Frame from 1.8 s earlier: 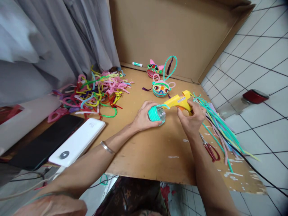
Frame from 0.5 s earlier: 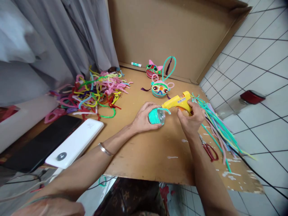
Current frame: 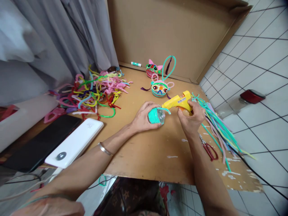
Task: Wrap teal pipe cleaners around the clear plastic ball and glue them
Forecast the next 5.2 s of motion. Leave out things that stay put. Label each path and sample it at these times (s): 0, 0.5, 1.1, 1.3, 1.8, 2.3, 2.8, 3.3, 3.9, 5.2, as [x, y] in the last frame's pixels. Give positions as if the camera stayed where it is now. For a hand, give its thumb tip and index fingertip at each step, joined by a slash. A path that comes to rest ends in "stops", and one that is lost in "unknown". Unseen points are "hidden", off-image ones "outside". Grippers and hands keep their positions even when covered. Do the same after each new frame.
clear plastic ball wrapped in teal pipe cleaners: [156, 116] [156, 117] [154, 112] stops
yellow hot glue gun: [179, 101] [178, 102] [175, 107] [173, 109] [178, 113] stops
left hand: [159, 125]/[160, 108] [159, 125]/[160, 108] [157, 119]/[154, 104] stops
right hand: [179, 109]/[184, 103] [178, 111]/[183, 104] [175, 112]/[180, 109] [173, 112]/[178, 110] [158, 104]/[157, 100] [162, 108]/[157, 107] [160, 110]/[155, 110] [159, 111]/[154, 111] [158, 112]/[154, 112] [158, 110]/[155, 107]

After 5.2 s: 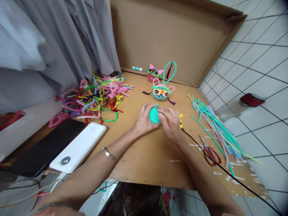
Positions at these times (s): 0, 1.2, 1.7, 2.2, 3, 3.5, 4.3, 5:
left hand: [158, 122]/[156, 107] [157, 127]/[154, 108] stops
right hand: [160, 114]/[157, 111] [166, 113]/[162, 112] [163, 117]/[163, 115] [157, 119]/[158, 116] [159, 118]/[157, 118] stops

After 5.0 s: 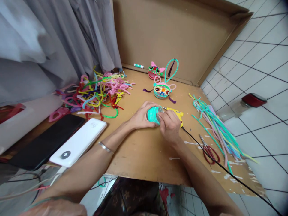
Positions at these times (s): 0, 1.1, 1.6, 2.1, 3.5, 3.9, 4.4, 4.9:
right hand: [161, 115]/[157, 117] [165, 112]/[159, 109] [162, 113]/[158, 110] [160, 114]/[157, 109] [162, 113]/[158, 108] [164, 111]/[160, 105] [163, 114]/[157, 107] [159, 115]/[158, 105]

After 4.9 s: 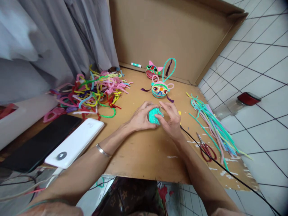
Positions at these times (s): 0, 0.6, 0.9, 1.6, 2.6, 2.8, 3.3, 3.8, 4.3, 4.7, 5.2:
clear plastic ball wrapped in teal pipe cleaners: [155, 116] [155, 117] [155, 117] [151, 111] [151, 111] [152, 112] stops
yellow hot glue gun: [179, 113] [179, 113] [179, 113] [179, 113] [177, 99] [176, 99] stops
left hand: [156, 125]/[160, 107] [156, 126]/[160, 108] [156, 127]/[160, 109] [154, 117]/[150, 100] [153, 119]/[152, 102] [154, 120]/[153, 102] [154, 121]/[154, 103] stops
right hand: [157, 114]/[156, 104] [159, 113]/[157, 114] [163, 108]/[161, 110] [176, 103]/[177, 107] [176, 107]/[182, 100] [175, 107]/[181, 100] stops

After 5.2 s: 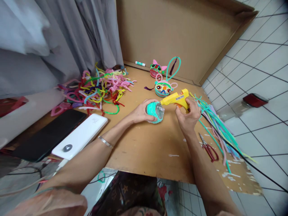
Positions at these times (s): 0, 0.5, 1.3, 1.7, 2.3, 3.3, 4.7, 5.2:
yellow hot glue gun: [177, 98] [177, 98] [177, 110] stops
left hand: [156, 120]/[157, 103] [156, 120]/[158, 102] [159, 123]/[161, 105] [160, 123]/[162, 106] [159, 123]/[163, 106] [159, 123]/[161, 105] [161, 123]/[163, 109] [162, 123]/[164, 110]
right hand: [178, 107]/[182, 101] [177, 107]/[182, 101] [178, 113]/[182, 114] [171, 110]/[172, 105] [167, 111]/[164, 112] [162, 113]/[159, 114] [164, 112]/[163, 111] [164, 115]/[164, 108]

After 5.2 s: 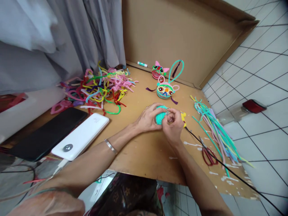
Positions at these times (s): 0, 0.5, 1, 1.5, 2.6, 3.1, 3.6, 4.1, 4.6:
dark red tassel with yellow pipe cleaner piece: [121, 95] [121, 95] [121, 95] [121, 95] [121, 95] hidden hidden hidden [141, 99]
left hand: [164, 125]/[167, 113] [163, 124]/[164, 110] [164, 124]/[165, 110] [165, 123]/[164, 110] [147, 105]/[146, 93] [135, 103]/[129, 96] [134, 101]/[128, 95] [133, 100]/[127, 91] [141, 96]/[138, 89]
right hand: [166, 117]/[167, 111] [169, 115]/[166, 114] [165, 118]/[161, 115] [163, 119]/[163, 115] [167, 118]/[166, 115] stops

